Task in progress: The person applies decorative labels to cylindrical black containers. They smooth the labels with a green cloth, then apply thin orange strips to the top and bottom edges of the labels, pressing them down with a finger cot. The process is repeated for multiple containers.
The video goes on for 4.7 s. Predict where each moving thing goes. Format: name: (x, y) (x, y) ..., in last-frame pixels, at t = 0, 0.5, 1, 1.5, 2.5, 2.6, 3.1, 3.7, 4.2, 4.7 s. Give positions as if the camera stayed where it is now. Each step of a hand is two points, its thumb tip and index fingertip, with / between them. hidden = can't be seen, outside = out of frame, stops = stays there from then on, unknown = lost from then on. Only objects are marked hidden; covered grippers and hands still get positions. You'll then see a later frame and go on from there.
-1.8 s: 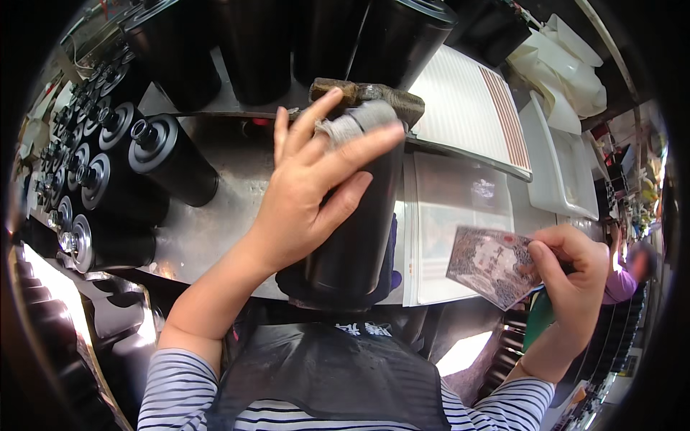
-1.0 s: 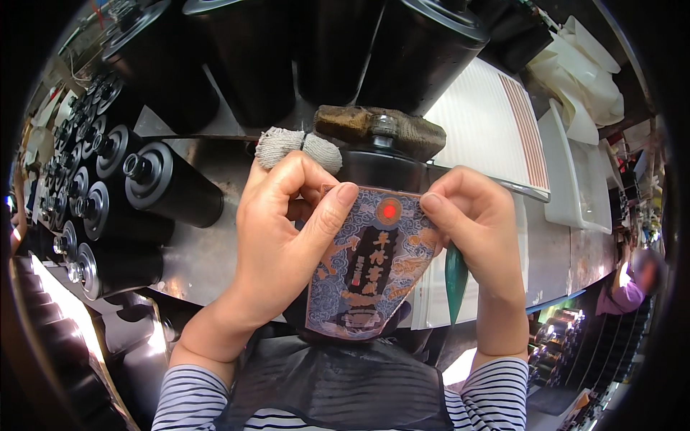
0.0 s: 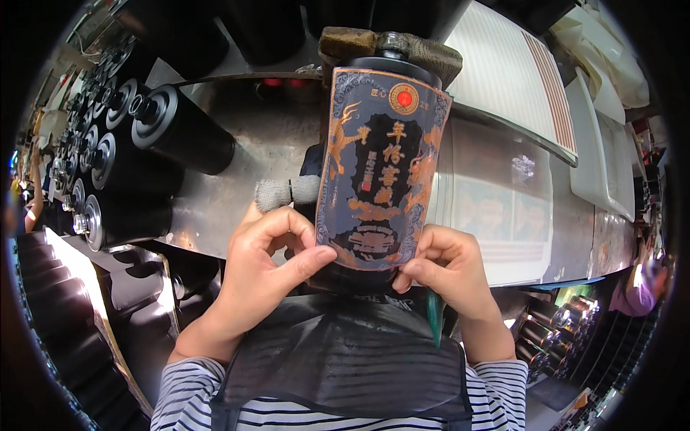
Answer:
flat green squeegee: (434, 315) (448, 319) (426, 301) (421, 295) (432, 254) (435, 251) (426, 262) (428, 273) (428, 288) (448, 278)
left hand: (331, 251)/(311, 247) (320, 255)/(304, 262) (372, 272)/(358, 152) (375, 287)/(336, 131) (373, 184)/(330, 90) (375, 186)/(329, 90) (349, 181)/(327, 87) (330, 278)/(332, 121) (373, 284)/(354, 132) (370, 274)/(340, 123)
right hand: (405, 261)/(412, 263) (408, 265)/(419, 271) (413, 257)/(444, 180) (386, 287)/(413, 154) (394, 231)/(428, 114) (395, 230)/(430, 111) (410, 257)/(443, 117) (403, 286)/(431, 128) (383, 296)/(423, 132) (389, 291)/(433, 121)

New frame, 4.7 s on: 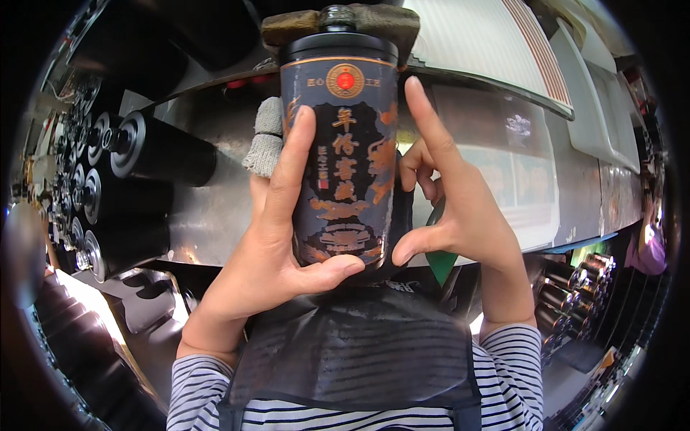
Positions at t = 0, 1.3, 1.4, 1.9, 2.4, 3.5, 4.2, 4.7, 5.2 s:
black cylindrical bottle: (342, 151) (342, 151) (341, 151) (338, 158) (333, 155) (326, 165) (344, 152) (339, 158) (341, 145)
flat green squeegee: (441, 262) (424, 248) (426, 240) (471, 228) (334, 200) (288, 309) (337, 338) (390, 49) (332, 286)
left hand: (359, 266)/(297, 113) (335, 191)/(300, 76) (329, 183)/(295, 76) (341, 288)/(296, 141) (353, 264)/(301, 146) (320, 276)/(270, 189) (352, 263)/(279, 170) (354, 269)/(285, 171) (333, 250)/(293, 177)
right hand: (381, 282)/(400, 91) (386, 253)/(414, 76) (383, 249)/(412, 73) (472, 179)/(437, 100) (384, 182)/(340, 125) (341, 234)/(322, 205) (362, 299)/(351, 294) (386, 120)/(374, 104) (372, 312)/(349, 322)

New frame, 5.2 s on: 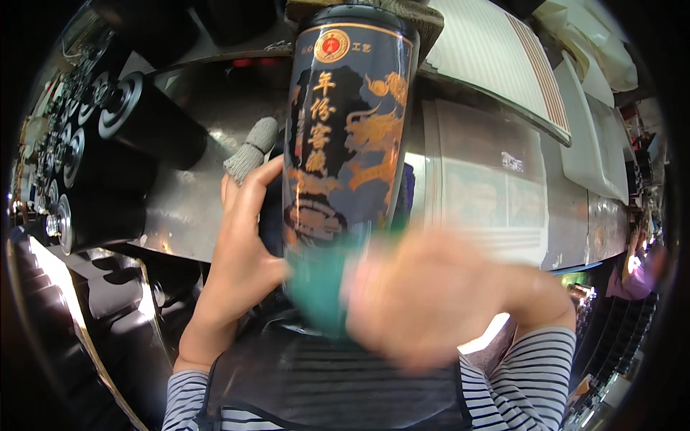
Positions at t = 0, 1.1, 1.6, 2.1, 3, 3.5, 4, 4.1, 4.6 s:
ornate blue and gold label: (340, 140) (357, 141) (370, 141) (375, 127) stops
flat green squeegee: (323, 286) (321, 305) (369, 206) (317, 23) (551, 171) (552, 198) (546, 268) (545, 247) (500, 119)
thin orange strip: hidden hidden hidden hidden (536, 62) (501, 156) (427, 216) (417, 190) (400, 116)
left hand: (320, 252)/(286, 166) (324, 258)/(283, 167) (325, 257)/(281, 144) (298, 305)/(241, 165) (331, 119)/(353, 70) (517, 217)/(500, 227) (441, 225)/(422, 236) (413, 166)/(385, 174) (322, 45)/(297, 54)
right hand: (367, 319)/(342, 328) (387, 258)/(371, 246) (429, 147)/(427, 124) (377, 99)/(317, 85) (542, 137)/(552, 121) (510, 264)/(533, 229) (488, 193)/(480, 181) (482, 159)/(474, 151) (422, 52)/(433, 60)

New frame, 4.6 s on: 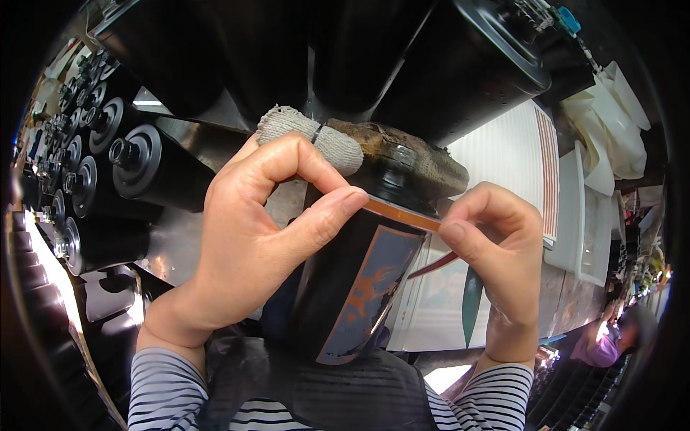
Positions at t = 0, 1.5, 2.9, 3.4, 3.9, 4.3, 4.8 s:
black cylindrical bottle: (358, 269) (356, 255) (362, 269) (362, 273) (366, 268) (359, 271) (356, 273)
ornate blue and gold label: (372, 289) hidden hidden (364, 292) (372, 284) (350, 274) (321, 261)
thin orange strip: (403, 217) (388, 193) (369, 180) (411, 195) (399, 181) (362, 173) (387, 175)
left hand: (352, 200)/(328, 201) (357, 257)/(380, 192) (363, 279)/(429, 235) (365, 297)/(357, 196) (403, 327)/(357, 185) (365, 284)/(418, 229) (369, 291)/(329, 171)
right hand: (437, 226)/(444, 225) (432, 217)/(452, 223) (470, 219)/(457, 233) (465, 222)/(464, 231) (468, 222)/(462, 228) (478, 217)/(463, 230) (459, 223)/(461, 226)

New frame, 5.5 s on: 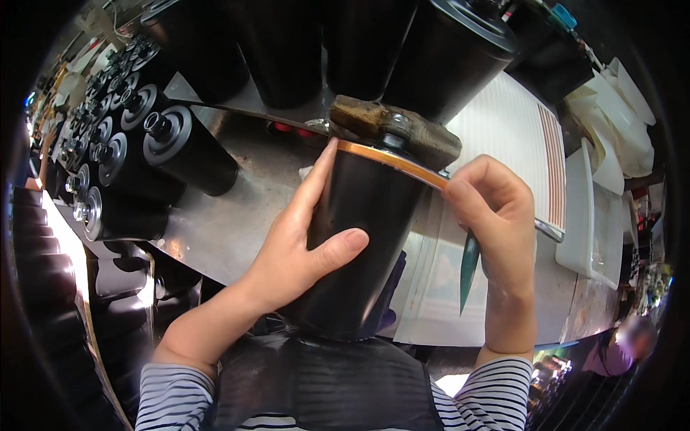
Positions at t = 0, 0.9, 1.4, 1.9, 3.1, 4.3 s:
black cylindrical bottle: (359, 237) (367, 234) (373, 228) (365, 232) (357, 238) (362, 239)
ornate blue and gold label: hidden hidden hidden hidden (391, 285) (403, 258)
flat green squeegee: (469, 270) (456, 263) (463, 267) (456, 268) hidden (476, 236)
thin orange strip: (390, 161) (409, 172) (404, 164) (379, 166) (400, 178) (389, 156)
left hand: (375, 247)/(331, 141) (357, 238)/(373, 157) (383, 251)/(370, 144) (365, 243)/(422, 196) (386, 171)/(378, 160) (352, 229)/(343, 150)
right hand: (450, 187)/(452, 196) (437, 181)/(437, 189) (443, 177)/(440, 187) (438, 181)/(439, 190) (387, 251)/(413, 185) (499, 217)/(495, 204)

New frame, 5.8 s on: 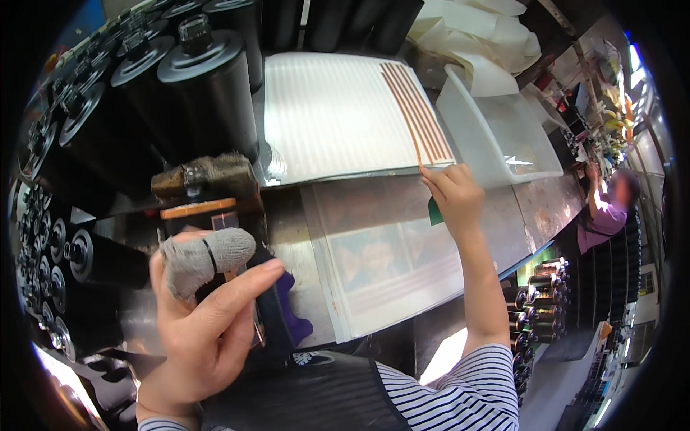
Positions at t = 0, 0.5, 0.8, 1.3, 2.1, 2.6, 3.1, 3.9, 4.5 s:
ornate blue and gold label: (226, 224) (226, 224) (226, 224) (226, 224) hidden hidden hidden (292, 221) (275, 234)
flat green squeegee: (434, 212) (382, 318) (323, 404) (307, 400) (300, 382) (299, 376) (298, 376) (309, 368) (323, 372)
thin orange strip: (408, 116) (344, 297) (269, 379) (257, 369) (249, 352) (255, 352) (267, 350) (264, 343) (255, 351)
left hand: (242, 294)/(274, 261) (327, 363)/(327, 356) (249, 385)/(247, 382) (232, 372)/(224, 372) (223, 354)/(204, 338) (220, 345)/(195, 297) (243, 373)/(248, 359) (244, 367)/(251, 352) (261, 373)/(179, 285)
right hand: (427, 184)/(427, 170) (337, 374)/(337, 367) (289, 383)/(270, 358) (275, 369)/(275, 361) (265, 349)/(282, 341) (268, 346)/(289, 337) (268, 347)/(288, 337) (267, 324)/(281, 334) (282, 346)/(288, 337)

